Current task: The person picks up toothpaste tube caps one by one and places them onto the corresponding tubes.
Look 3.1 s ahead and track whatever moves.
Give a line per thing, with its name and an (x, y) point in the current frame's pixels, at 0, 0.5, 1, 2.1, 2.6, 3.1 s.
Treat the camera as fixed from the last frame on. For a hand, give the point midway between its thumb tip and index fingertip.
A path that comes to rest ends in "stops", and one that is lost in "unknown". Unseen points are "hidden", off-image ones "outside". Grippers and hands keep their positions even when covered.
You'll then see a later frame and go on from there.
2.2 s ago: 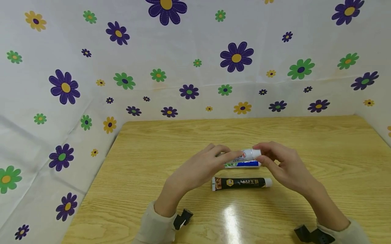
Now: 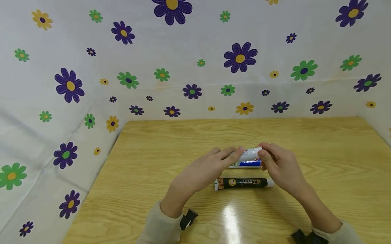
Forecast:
white and green toothpaste tube: (235, 158) (242, 151) (241, 150) (238, 140) (237, 138) (239, 143)
white toothpaste cap: (258, 152) (269, 146) (270, 144) (263, 138) (259, 136) (260, 142)
left hand: (224, 157) (216, 155) (214, 158) (212, 144) (214, 140) (216, 143)
right hand: (246, 149) (258, 142) (259, 142) (253, 133) (251, 136) (251, 142)

